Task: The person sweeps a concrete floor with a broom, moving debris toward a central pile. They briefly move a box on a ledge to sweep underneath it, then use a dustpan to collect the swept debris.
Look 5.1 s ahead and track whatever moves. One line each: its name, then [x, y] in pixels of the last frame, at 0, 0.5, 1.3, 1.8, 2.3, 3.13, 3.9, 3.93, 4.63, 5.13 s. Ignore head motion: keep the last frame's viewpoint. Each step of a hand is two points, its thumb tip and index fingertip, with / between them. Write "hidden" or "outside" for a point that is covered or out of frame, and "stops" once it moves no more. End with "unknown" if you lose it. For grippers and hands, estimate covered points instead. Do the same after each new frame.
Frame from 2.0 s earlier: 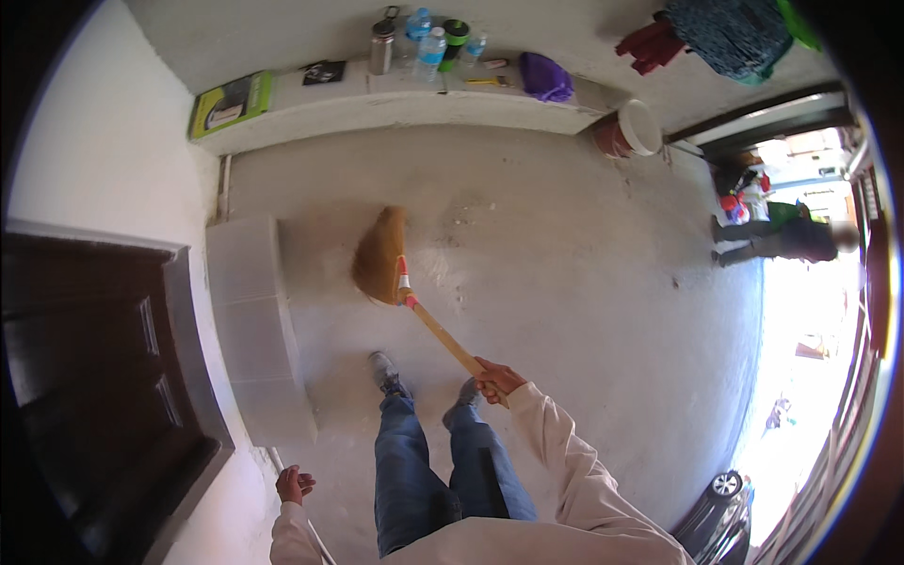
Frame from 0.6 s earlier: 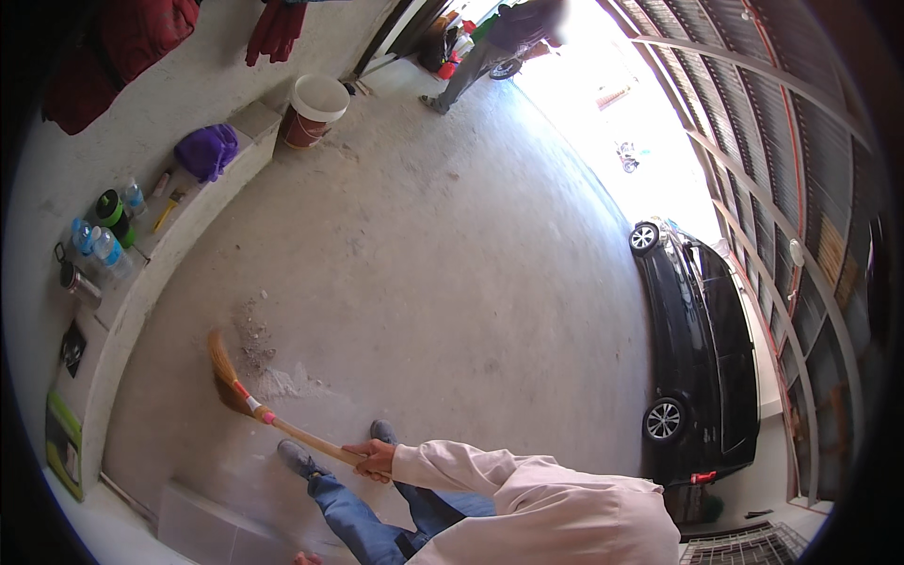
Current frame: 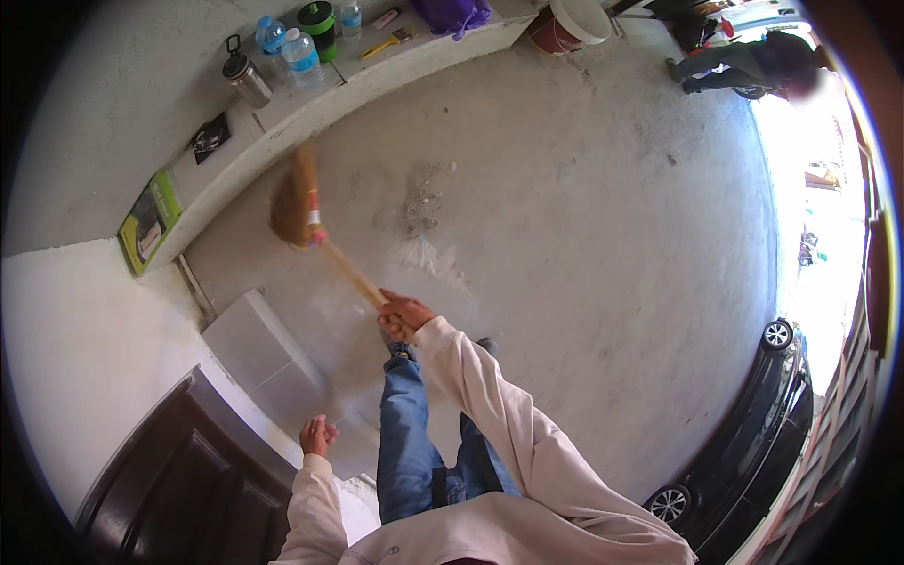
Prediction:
straw broom with wooden handle: [319, 237] [411, 266] [588, 187] [521, 103] [510, 215] [541, 90] [528, 216] [534, 211] [479, 117] [494, 200]
left hand: [321, 418]/[325, 420] [332, 422]/[336, 425] [354, 396]/[358, 399] [431, 424]/[432, 426] [410, 419]/[411, 420] [441, 412]/[442, 413] [427, 420]/[428, 421] [427, 422]/[428, 423] [435, 433]/[437, 433] [436, 422]/[439, 422]
right hand: [385, 310]/[382, 292] [501, 401]/[494, 367] [625, 303]/[628, 284] [555, 168]/[553, 154] [581, 296]/[572, 270] [564, 150]/[563, 136] [621, 309]/[613, 281] [626, 305]/[619, 277] [539, 170]/[532, 152] [612, 269]/[596, 241]

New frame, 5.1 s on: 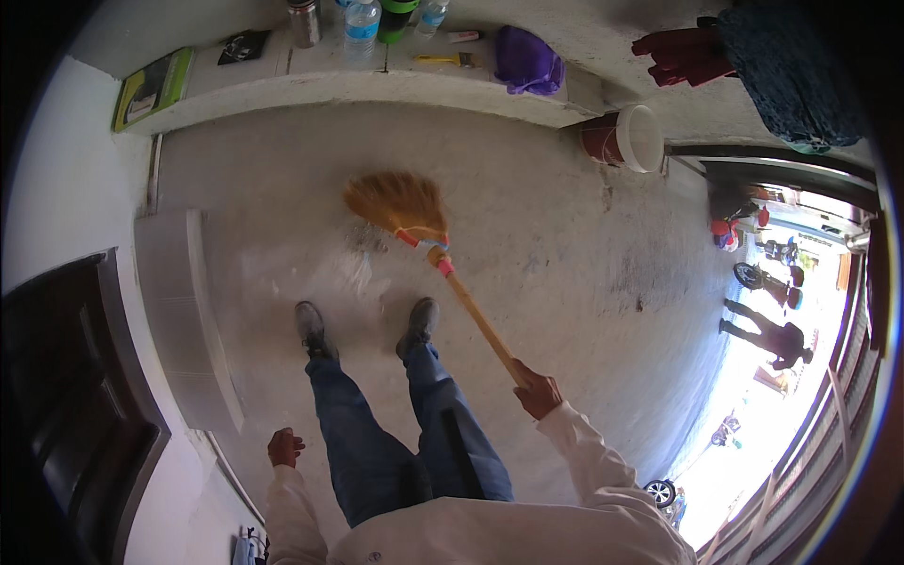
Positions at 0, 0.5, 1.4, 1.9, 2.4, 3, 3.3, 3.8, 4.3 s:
straw broom with wooden handle: [445, 266] [353, 237] [430, 235] [399, 158] [372, 233] [368, 243] [388, 209] [364, 326] [396, 415]
left hand: [287, 431]/[291, 431] [296, 432]/[299, 433] [287, 423]/[288, 423] [278, 414]/[278, 414] [201, 401]/[204, 403] [200, 391]/[201, 394] [197, 386]/[198, 389] [192, 351]/[194, 352] [210, 403]/[210, 400]
right hand: [518, 389]/[518, 357] [487, 385]/[474, 347] [464, 364]/[458, 344] [436, 268]/[423, 255] [389, 382]/[394, 354] [351, 352]/[351, 338] [372, 336]/[373, 313] [345, 420]/[336, 418] [383, 548]/[387, 521]

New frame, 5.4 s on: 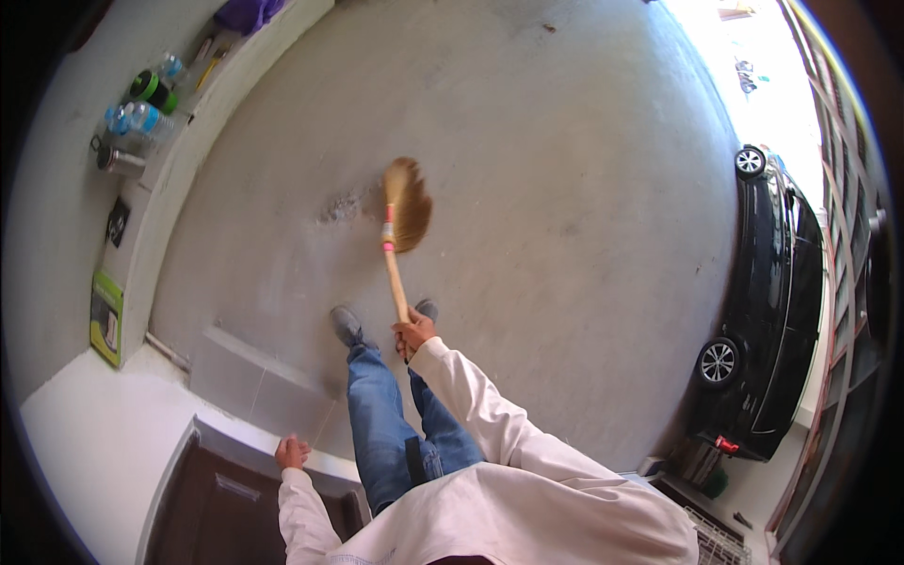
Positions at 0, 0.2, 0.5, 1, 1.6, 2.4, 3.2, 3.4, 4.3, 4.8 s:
straw broom with wooden handle: [388, 247] [378, 244] [423, 280] [530, 278] [560, 257] [405, 247] [308, 253] [351, 247] [320, 318] [434, 234]
left hand: [292, 436]/[296, 436] [284, 427]/[286, 426] [280, 399]/[283, 398] [346, 373]/[342, 373] [366, 419]/[368, 420] [379, 429]/[383, 429] [388, 457]/[392, 457] [393, 439]/[397, 438] [399, 464]/[401, 463] [382, 414]/[386, 417]
right hand: [396, 329]/[399, 310] [410, 346]/[410, 318] [486, 409]/[486, 373] [568, 376]/[561, 355] [563, 297]/[565, 298] [535, 324]/[514, 289] [390, 283]/[385, 279] [458, 287]/[440, 273] [392, 338]/[378, 329] [561, 275]/[536, 253]

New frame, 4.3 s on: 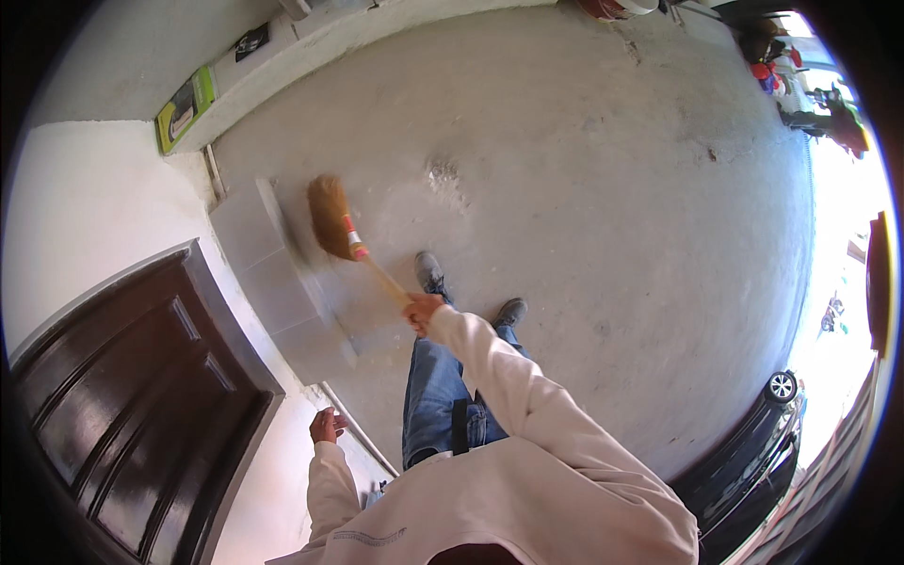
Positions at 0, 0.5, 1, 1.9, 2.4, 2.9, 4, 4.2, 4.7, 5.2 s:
straw broom with wooden handle: [362, 254] [503, 264] [597, 315] [697, 246] [724, 226] [734, 212] [755, 269] [753, 264] [767, 261] [745, 279]
left hand: [330, 409]/[333, 409] [349, 362]/[350, 367] [464, 301]/[459, 298] [697, 256]/[678, 271] [740, 255]/[736, 257] [749, 243]/[738, 242] [651, 79]/[623, 79] [603, 174]/[577, 182] [691, 146]/[683, 143] [688, 149]/[681, 149]
right hand: [406, 314]/[400, 298] [570, 372]/[566, 339] [619, 414]/[618, 397] [724, 389]/[730, 373] [737, 345]/[737, 338] [743, 272]/[744, 265] [749, 312]/[749, 319] [746, 302]/[747, 308] [760, 293]/[759, 302] [736, 294]/[733, 302]

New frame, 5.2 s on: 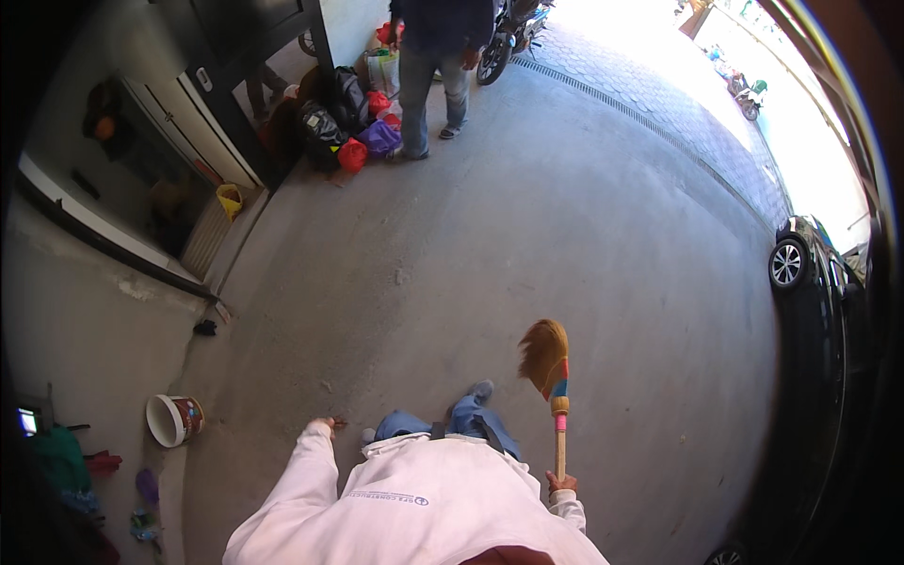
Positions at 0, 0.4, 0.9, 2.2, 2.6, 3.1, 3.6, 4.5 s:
straw broom with wooden handle: [561, 421] [589, 328] [606, 260] [541, 113] [532, 77] [514, 59] [509, 52] [540, 69]
left hand: [336, 419]/[333, 426] [400, 402]/[399, 406] [431, 194]/[430, 196] [416, 72]/[415, 77] [422, 55]/[417, 62] [408, 38]/[397, 37] [408, 50]/[404, 49] [421, 72]/[418, 79]
right hand: [549, 470]/[554, 479] [587, 375]/[595, 384] [595, 296]/[600, 309] [555, 122]/[559, 129] [525, 72]/[529, 76] [495, 62]/[500, 66] [488, 55]/[493, 58] [555, 71]/[559, 71]

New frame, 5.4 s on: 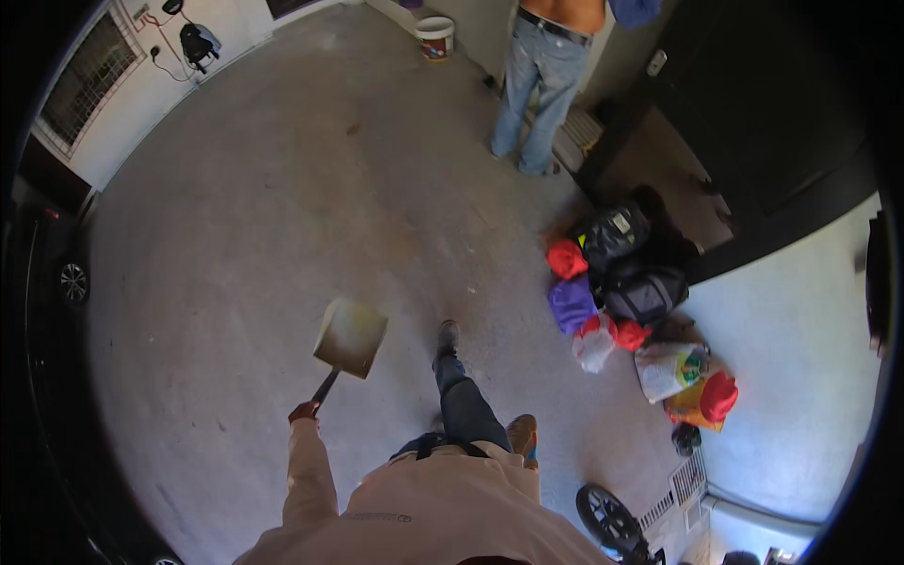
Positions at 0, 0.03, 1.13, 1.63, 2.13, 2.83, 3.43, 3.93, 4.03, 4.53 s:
straw broom with wooden handle: [524, 441] [520, 431] [436, 145] [416, 87] [387, 35] [376, 61] [360, 56] [327, 53] [327, 51] [332, 42]
beige dustpan with black handle: [347, 340] [342, 340] [318, 266] [305, 145] [288, 80] [312, 68] [341, 59] stops
left hand: [312, 407]/[311, 405] [309, 406]/[307, 404] [282, 264]/[284, 267] [258, 128]/[262, 130] [246, 60]/[247, 62] [278, 40]/[279, 41] [320, 26]/[320, 29] stops
right hand: [530, 498]/[538, 499] [530, 490]/[538, 490] [466, 177]/[471, 178] [430, 105]/[434, 107] [400, 45]/[402, 46] [364, 66]/[361, 67] [341, 59]/[338, 59] [302, 54]/[298, 53] [304, 52]/[299, 51] [296, 40]/[296, 40]

